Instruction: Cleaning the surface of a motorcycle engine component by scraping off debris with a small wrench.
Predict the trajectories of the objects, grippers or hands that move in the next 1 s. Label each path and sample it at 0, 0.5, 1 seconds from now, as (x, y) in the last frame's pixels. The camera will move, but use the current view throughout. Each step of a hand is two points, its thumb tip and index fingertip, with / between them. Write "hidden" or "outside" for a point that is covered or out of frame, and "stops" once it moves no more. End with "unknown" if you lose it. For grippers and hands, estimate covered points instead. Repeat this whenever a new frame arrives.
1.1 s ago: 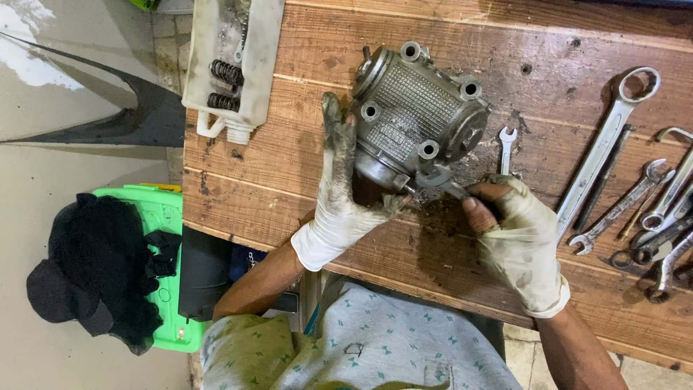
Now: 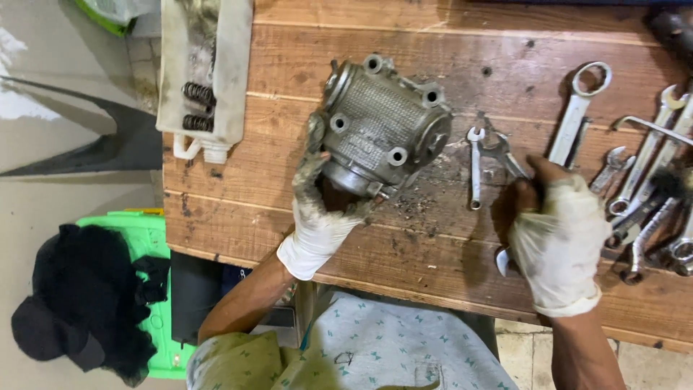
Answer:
silver combination wrench: (524, 180) (518, 166) (536, 185)
left hand: (381, 202)/(324, 164) (374, 196)/(332, 158) (362, 188)/(326, 149)
right hand: (527, 185)/(532, 158) (509, 179)/(517, 160) outside

